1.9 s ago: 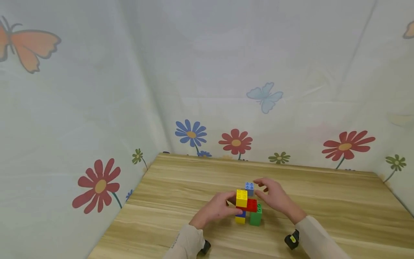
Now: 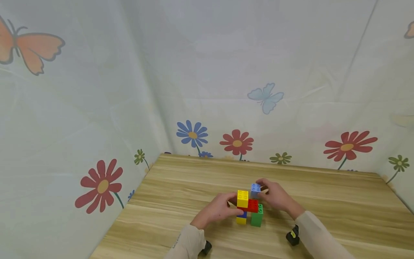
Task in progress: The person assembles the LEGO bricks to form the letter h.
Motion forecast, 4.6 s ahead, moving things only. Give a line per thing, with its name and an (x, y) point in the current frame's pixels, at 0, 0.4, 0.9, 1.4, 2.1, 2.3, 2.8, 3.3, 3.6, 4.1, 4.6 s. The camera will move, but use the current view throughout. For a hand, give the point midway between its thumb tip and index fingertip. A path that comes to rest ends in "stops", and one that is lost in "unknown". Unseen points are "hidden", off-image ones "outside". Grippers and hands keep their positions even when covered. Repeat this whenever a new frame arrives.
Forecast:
light blue brick: (256, 191) (257, 186) (256, 181) (249, 184) (243, 188) stops
right hand: (251, 187) (252, 183) (250, 180) (244, 181) (238, 185) (238, 186) (238, 189) (238, 190) stops

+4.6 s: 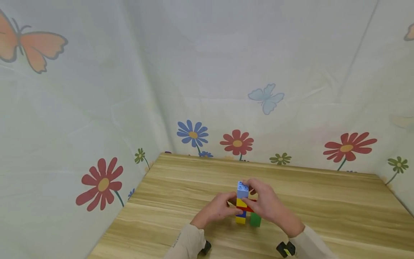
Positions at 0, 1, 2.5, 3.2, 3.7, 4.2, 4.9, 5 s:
light blue brick: (243, 190) (243, 190) (243, 190) (243, 183) (243, 177) (242, 173) stops
multicolored brick assembly: (247, 209) (247, 209) (247, 209) (248, 206) (247, 203) stops
right hand: (237, 192) (239, 189) (251, 207) (250, 202) (250, 201) stops

